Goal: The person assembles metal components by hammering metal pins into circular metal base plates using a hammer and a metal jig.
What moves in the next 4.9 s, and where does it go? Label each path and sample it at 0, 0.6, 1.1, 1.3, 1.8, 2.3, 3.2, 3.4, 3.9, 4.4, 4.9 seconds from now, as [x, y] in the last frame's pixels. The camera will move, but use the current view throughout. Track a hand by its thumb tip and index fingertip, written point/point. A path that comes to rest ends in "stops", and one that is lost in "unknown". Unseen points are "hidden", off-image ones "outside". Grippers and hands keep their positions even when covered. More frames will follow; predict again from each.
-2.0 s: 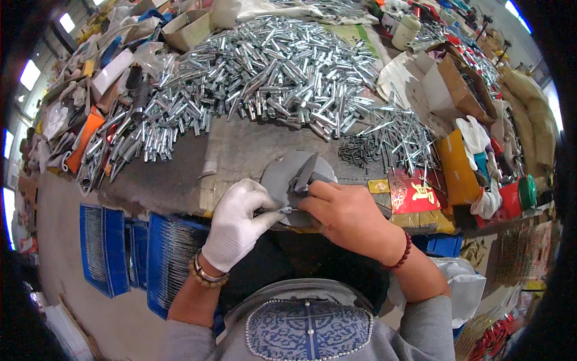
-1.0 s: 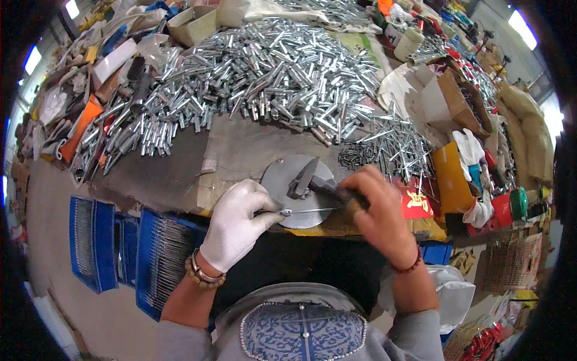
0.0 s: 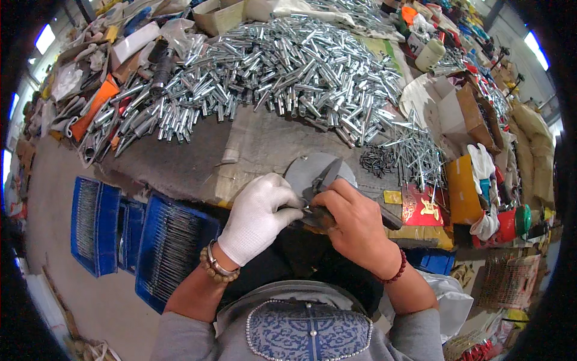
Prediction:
dark hammer: [331, 176] [331, 176] [346, 186] [349, 193] stops
silver socket with thin rod: [307, 211] [303, 209] [313, 208] [314, 208] [313, 210] [310, 222] [203, 232] [188, 239] hidden hidden hidden
left hand: [296, 216]/[290, 209] [290, 214]/[287, 208] [295, 213]/[290, 206] [296, 213]/[290, 203] [294, 214]/[288, 205] [294, 212]/[293, 198] [199, 227]/[185, 215] [183, 235]/[175, 234] [163, 225]/[153, 224] [248, 110]/[239, 106] [260, 107]/[248, 101]
right hand: [328, 221]/[318, 201] [323, 215]/[316, 203] [363, 213]/[357, 184] [363, 226]/[357, 187] [365, 224]/[350, 189] [336, 253]/[334, 237] [355, 219]/[354, 198] [355, 216]/[356, 198] [348, 225]/[347, 208] [331, 235]/[329, 215] [329, 243]/[328, 221]

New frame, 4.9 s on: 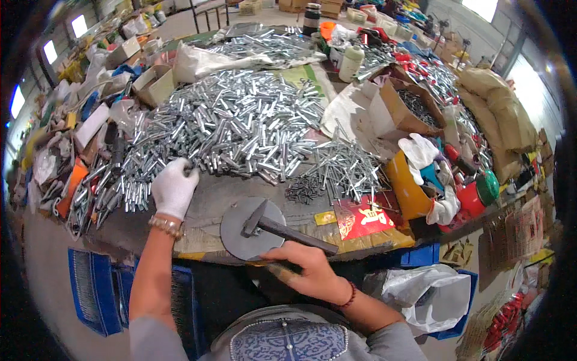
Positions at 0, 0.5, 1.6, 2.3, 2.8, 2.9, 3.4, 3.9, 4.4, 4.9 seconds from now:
silver tube socket: [188, 170] [234, 240] [247, 246] [248, 247] [246, 249] [245, 248] [249, 248] [249, 247] [244, 248] [249, 247]
left hand: [196, 170]/[188, 167] [231, 245]/[225, 240] [241, 251]/[238, 243] [239, 252]/[241, 241] [239, 252]/[239, 243] [240, 252]/[237, 246] [243, 253]/[241, 243] [242, 253]/[240, 243] stops
right hand: [273, 272]/[265, 255] [334, 181]/[325, 173] [281, 252]/[276, 245] [276, 253]/[262, 244] [321, 212]/[320, 199] [318, 211]/[318, 199] [302, 219]/[299, 205] [266, 254]/[257, 239] [267, 250]/[255, 242] [274, 240]/[262, 232]

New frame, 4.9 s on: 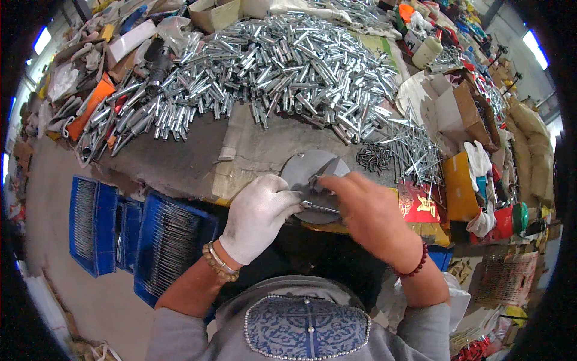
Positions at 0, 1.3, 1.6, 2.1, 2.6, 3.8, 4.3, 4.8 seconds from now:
silver tube socket: [305, 205] [303, 206] [301, 203] [288, 208] [177, 233] hidden hidden hidden
thin silver rod: [325, 210] [322, 215] [314, 233] [297, 244] [196, 245] hidden hidden hidden
silver tube socket: hidden hidden hidden hidden hidden hidden [237, 120] [290, 201]
left hand: [289, 207]/[294, 197] [293, 210]/[297, 198] [288, 222]/[288, 202] [290, 227]/[268, 190] [183, 235]/[173, 231] [240, 116]/[232, 97] [227, 131]/[219, 109] [280, 209]/[284, 185]
right hand: [339, 204]/[330, 192] [344, 234]/[342, 223] [323, 255]/[321, 235] [308, 266]/[301, 244] [354, 210]/[352, 191] [338, 224]/[332, 210] [342, 230]/[341, 213] [395, 194]/[392, 188]

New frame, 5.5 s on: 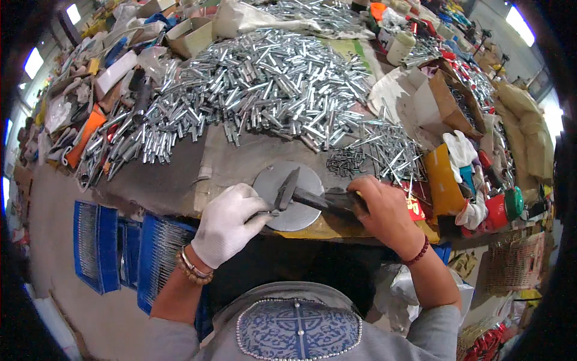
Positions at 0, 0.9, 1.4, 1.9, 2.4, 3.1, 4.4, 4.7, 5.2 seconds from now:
thin silver rod: [337, 193] [291, 220] [288, 220] [305, 218] [304, 217] hidden hidden hidden hidden
right hand: [354, 203]/[350, 190] [315, 228]/[307, 220] [308, 227]/[300, 217] [365, 192]/[361, 177] [361, 185]/[354, 175] [303, 225]/[290, 213] [291, 224]/[286, 215] [295, 224]/[287, 216] [287, 227]/[287, 219]

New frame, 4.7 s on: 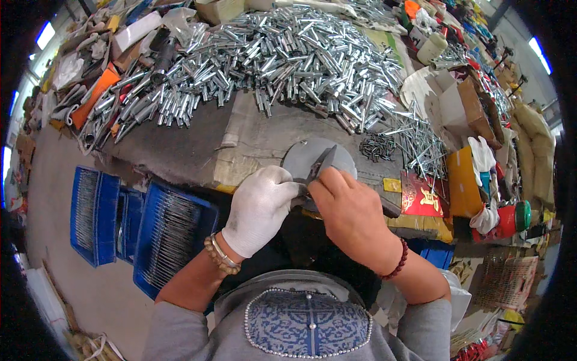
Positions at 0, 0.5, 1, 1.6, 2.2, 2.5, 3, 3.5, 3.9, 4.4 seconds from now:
dark hammer: [327, 161] [327, 161] [327, 161] [327, 161] [327, 161] [327, 161] [327, 161] [327, 161] [346, 181] [348, 191]
silver tube socket: [303, 190] [303, 189] [307, 197] [308, 194] [310, 200] [310, 199] [301, 191] [304, 197] [308, 197] [310, 195]
thin silver rod: hidden hidden [321, 198] [327, 194] [324, 198] hidden hidden hidden [336, 201] [331, 195]
left hand: [288, 197]/[293, 189] [286, 197]/[294, 188] [292, 199]/[297, 190] [295, 201]/[301, 189] [298, 203]/[303, 192] [298, 204]/[302, 191] [286, 198]/[294, 191] [292, 200]/[295, 191] [298, 201]/[297, 194] [297, 203]/[296, 194]
right hand: [324, 204]/[317, 196] [316, 207]/[318, 198] [332, 199]/[326, 190] [354, 205]/[345, 188] [345, 209]/[334, 193] [336, 206]/[325, 192] [318, 200]/[320, 194] [325, 205]/[321, 194] [363, 201]/[354, 173] [367, 225]/[349, 189]

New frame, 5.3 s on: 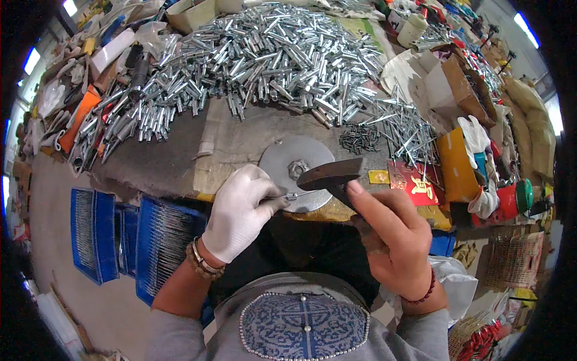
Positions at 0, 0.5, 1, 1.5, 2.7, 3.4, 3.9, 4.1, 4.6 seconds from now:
dark hammer: [343, 190] [345, 182] [377, 159] stops
silver tube socket: [289, 197] [289, 197] [288, 195] [281, 194] [287, 178] [288, 180] [283, 197] [281, 199] [275, 199]
thin silver rod: [317, 194] [323, 193] [321, 178] [305, 178] hidden [299, 190] [315, 220] [312, 221] [334, 196]
left hand: [276, 204]/[273, 197] [279, 207]/[275, 197] [279, 202]/[281, 194] [275, 197]/[276, 190] [273, 177]/[282, 173] [280, 183]/[287, 175] [278, 203]/[279, 199] [276, 207]/[277, 203] [269, 205]/[268, 200]
right hand: [367, 223]/[346, 184] [369, 223]/[351, 176] [355, 190]/[339, 162] [335, 201]/[316, 177] [283, 244]/[279, 223] [315, 208]/[305, 178] [310, 227]/[299, 197] [306, 228]/[298, 199] [354, 187]/[350, 176]

